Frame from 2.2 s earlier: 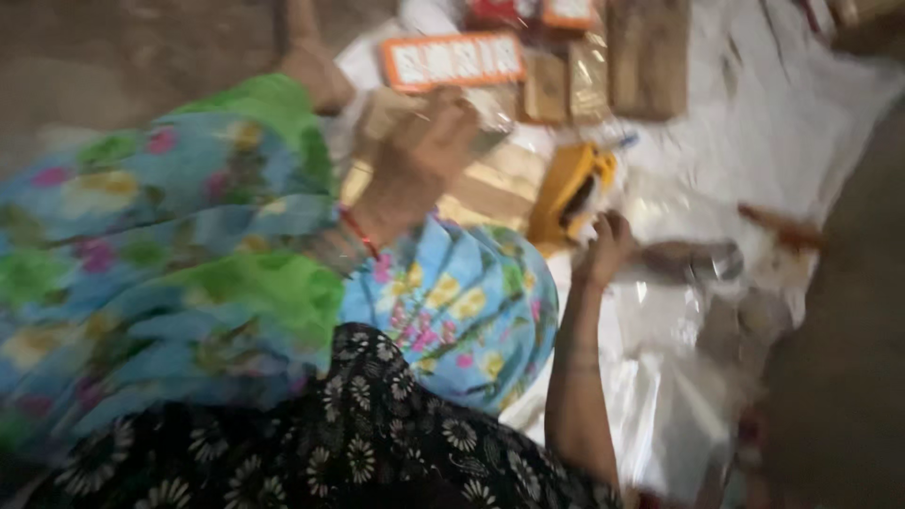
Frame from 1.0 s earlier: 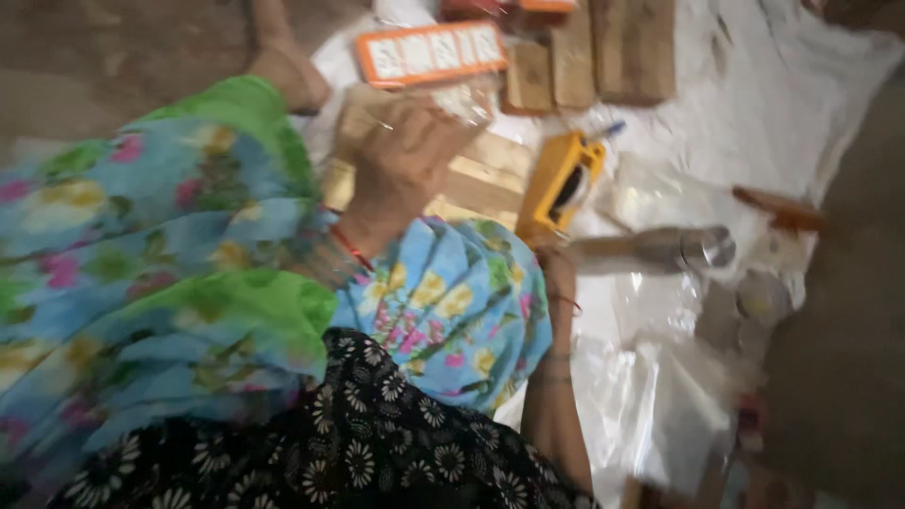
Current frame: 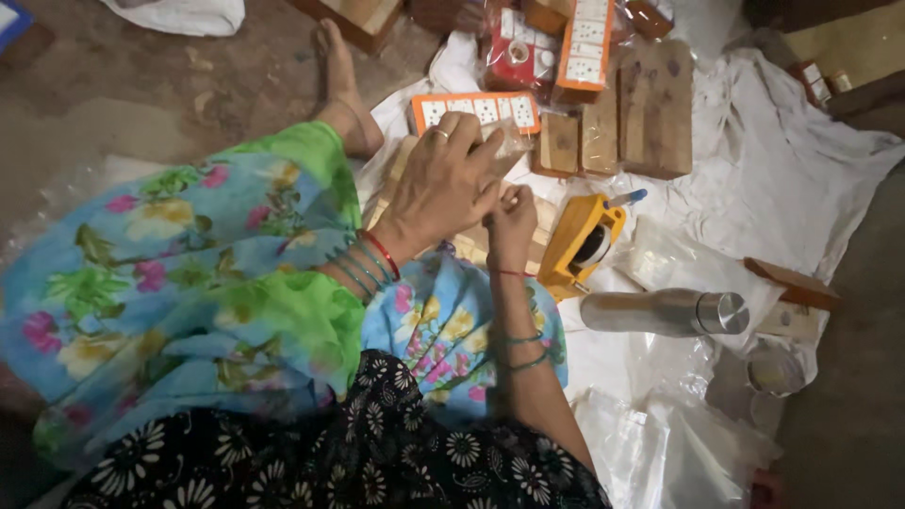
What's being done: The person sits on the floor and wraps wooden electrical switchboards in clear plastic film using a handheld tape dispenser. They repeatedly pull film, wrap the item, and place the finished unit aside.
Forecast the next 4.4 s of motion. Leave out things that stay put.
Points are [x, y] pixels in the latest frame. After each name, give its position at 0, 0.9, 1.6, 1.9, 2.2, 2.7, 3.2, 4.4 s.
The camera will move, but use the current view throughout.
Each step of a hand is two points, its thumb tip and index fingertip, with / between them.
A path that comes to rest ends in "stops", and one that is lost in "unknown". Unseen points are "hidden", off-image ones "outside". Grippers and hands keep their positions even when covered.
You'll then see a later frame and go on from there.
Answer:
light blue wooden switchboard in clear film: [481, 156] [483, 151] [479, 159] [489, 149] [485, 154] [470, 164] [367, 175] [445, 180]
left hand: [494, 179]/[503, 135] [492, 184]/[507, 144] [494, 182]/[516, 147] [496, 181]/[518, 129] [487, 183]/[511, 131] [481, 189]/[487, 140] [331, 170]/[306, 115] [439, 195]/[431, 170]
right hand: [494, 185]/[508, 195] [578, 241]/[572, 244] [548, 277]/[543, 287] [580, 230]/[572, 219] [506, 165]/[518, 146] [466, 195]/[481, 198] [438, 229]/[443, 229] [472, 232]/[474, 229]

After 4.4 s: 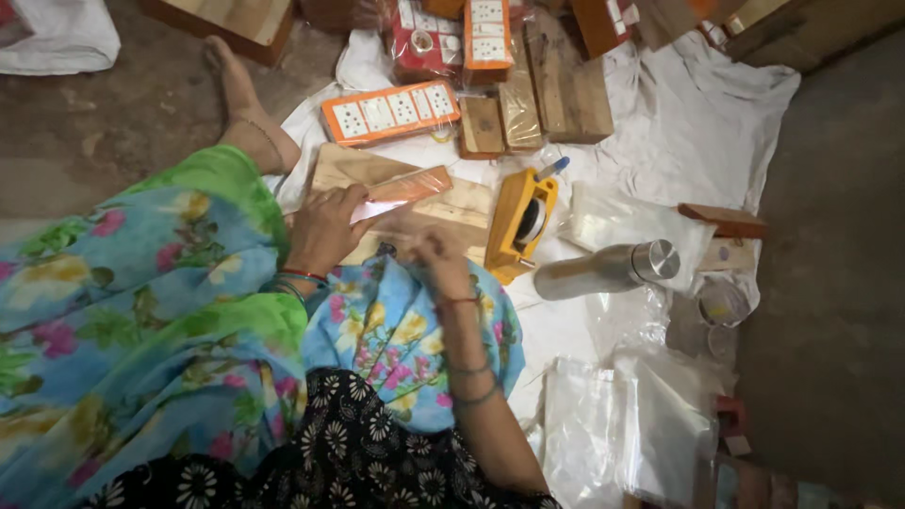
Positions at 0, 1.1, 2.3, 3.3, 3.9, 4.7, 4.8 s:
left hand: [377, 218]/[364, 196] [370, 221]/[377, 201] [376, 216]/[378, 193] [357, 230]/[363, 196] [359, 223]/[367, 198] [362, 224]/[350, 171] [362, 223]/[355, 176]
right hand: [423, 245]/[425, 242] [530, 274]/[527, 278] [394, 207]/[410, 206] [542, 239]/[549, 237] [541, 269]/[537, 271] [390, 205]/[390, 199] [380, 206]/[391, 200]

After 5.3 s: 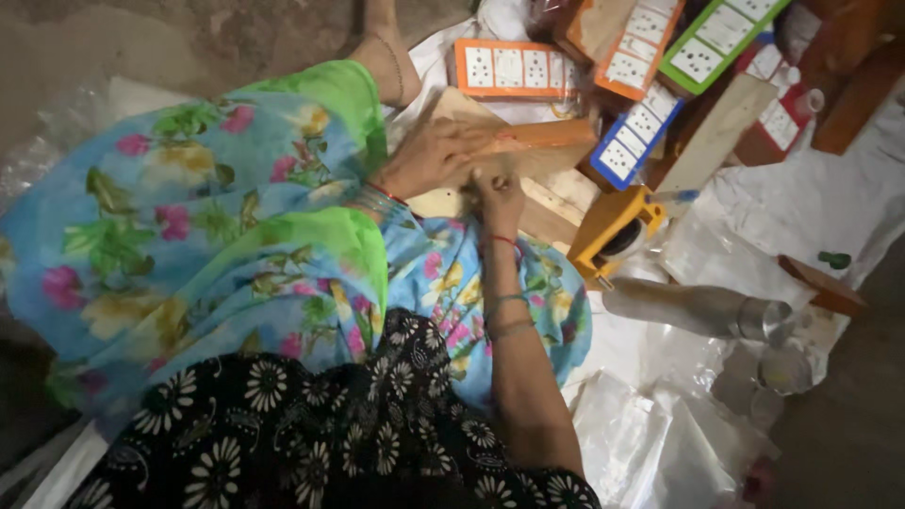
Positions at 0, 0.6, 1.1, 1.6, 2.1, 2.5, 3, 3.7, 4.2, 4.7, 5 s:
light blue wooden switchboard in clear film: [509, 141] [544, 163] [512, 171] [499, 177] [506, 161] [523, 136] [531, 169] [588, 188] [600, 212] [596, 232] [592, 240]
left hand: [471, 179]/[491, 135] [516, 138]/[511, 102] [528, 104]/[530, 93] [540, 94]/[501, 57] [523, 74]/[512, 61] [521, 126]/[515, 71] [520, 175]/[540, 122] [576, 172]/[594, 159] [584, 198]/[616, 119] [584, 211]/[593, 117] [589, 228]/[617, 140]
right hand: [477, 172]/[495, 189] [540, 187]/[567, 159] [585, 227]/[635, 185] [538, 149]/[548, 88] [510, 134]/[521, 86] [520, 120]/[537, 76] [592, 126]/[599, 110] [614, 256]/[607, 252] [611, 271]/[602, 273] [618, 285]/[611, 290] [636, 236]/[628, 221]

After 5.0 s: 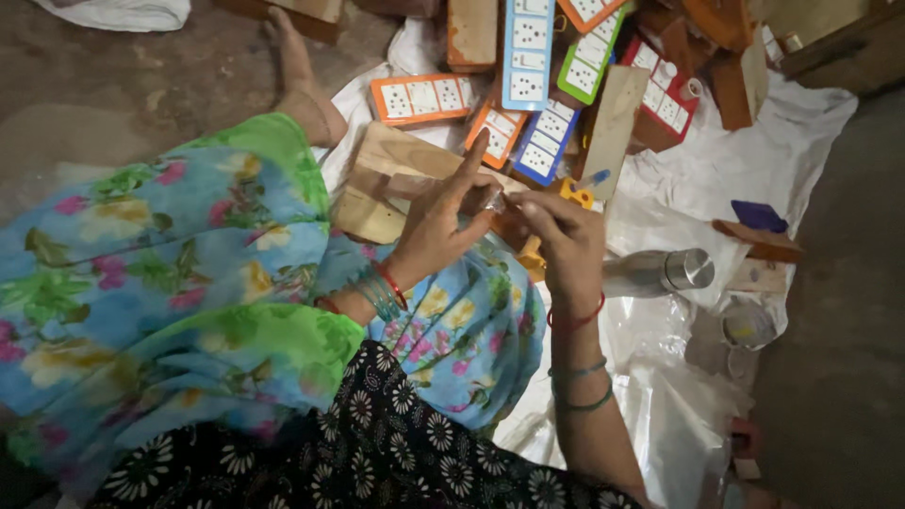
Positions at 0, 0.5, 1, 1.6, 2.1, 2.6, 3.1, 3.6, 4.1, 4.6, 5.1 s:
light blue wooden switchboard in clear film: [495, 219] [472, 220] [388, 133] [402, 144] [414, 168] [455, 199] [448, 199] [449, 203] [431, 180] [445, 204] [428, 184]
left hand: [490, 211]/[481, 129] [456, 214]/[479, 193] [406, 111]/[375, 82] [408, 91]/[399, 83] [417, 188]/[407, 153] [438, 187]/[444, 171] [435, 177]/[412, 114] [447, 198]/[419, 115] [417, 176]/[422, 128] [402, 220]/[385, 175] [402, 217]/[388, 171]
right hand: [531, 208]/[524, 198] [484, 208]/[502, 203] [409, 149]/[430, 125] [421, 156]/[437, 104] [566, 229]/[568, 223] [558, 272]/[553, 274] [532, 281]/[529, 281] [468, 185]/[466, 181] [453, 185]/[473, 176] [461, 232]/[462, 226] [432, 246]/[429, 241]

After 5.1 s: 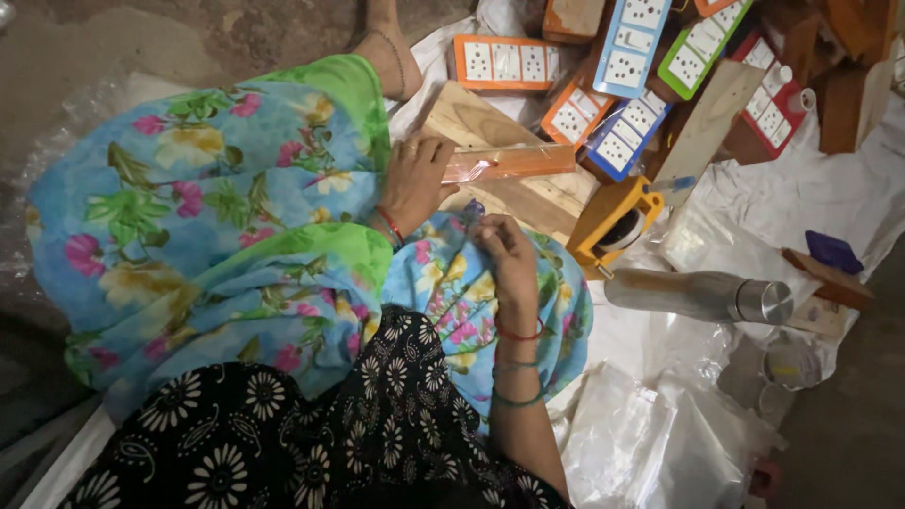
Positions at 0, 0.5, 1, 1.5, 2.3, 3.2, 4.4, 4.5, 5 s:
light blue wooden switchboard in clear film: [495, 164] [492, 200] [408, 199] hidden hidden hidden outside stops
orange wooden switchboard in clear film: [508, 62] [508, 62] [508, 62] [508, 62] [508, 62] [508, 69] [443, 176] [435, 187] [481, 199]
left hand: [461, 193]/[458, 143] [455, 189]/[443, 157] [464, 179]/[462, 183] outside [384, 73]/[387, 57] [345, 91]/[341, 62] [418, 101]/[433, 98] [432, 136]/[438, 107] [505, 184]/[492, 117]
right hand: [488, 229]/[485, 224] [530, 221]/[519, 213] [493, 179]/[466, 167] [472, 192]/[470, 181] [462, 192]/[461, 183] [488, 47]/[546, 89] [490, 182]/[446, 162] [483, 182]/[439, 164] [507, 225]/[507, 195]

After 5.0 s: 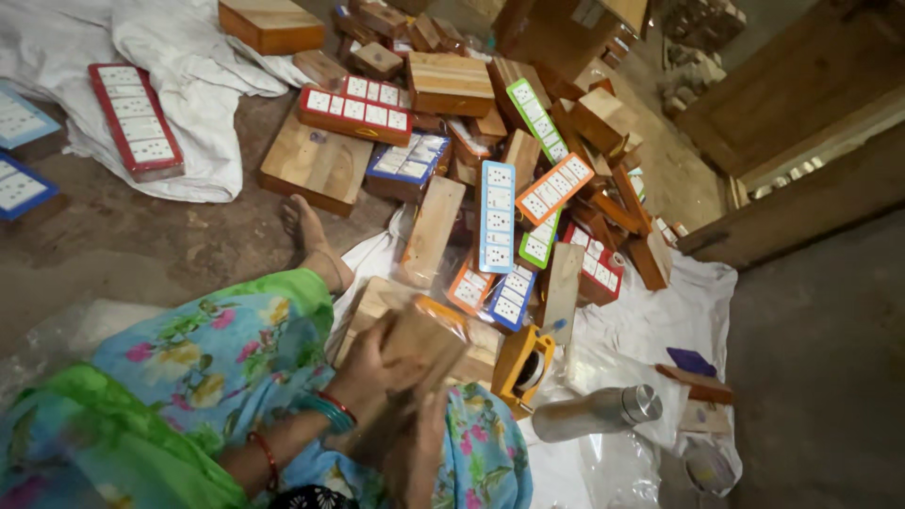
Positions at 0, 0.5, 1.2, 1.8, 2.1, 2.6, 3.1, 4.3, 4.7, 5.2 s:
orange wooden switchboard in clear film: [403, 375] [385, 360] [365, 368] [361, 369] [355, 371] [368, 334] [409, 352] [447, 360] [465, 368] [470, 393]
left hand: [425, 360]/[408, 311] [402, 330]/[389, 295] [371, 332]/[382, 328] [366, 330]/[372, 323] [358, 328]/[369, 331] [380, 331]/[367, 303] [408, 368]/[404, 322] [369, 340]/[365, 338] [359, 320]/[350, 308] [418, 381]/[427, 355]
right hand: [434, 395]/[431, 369] [423, 373]/[404, 355] [394, 379]/[398, 355] [395, 380]/[393, 372] [376, 396]/[389, 367] [454, 357]/[469, 326] [450, 363]/[463, 316] [531, 336]/[545, 320] [595, 358]/[618, 342] [541, 361]/[553, 347]

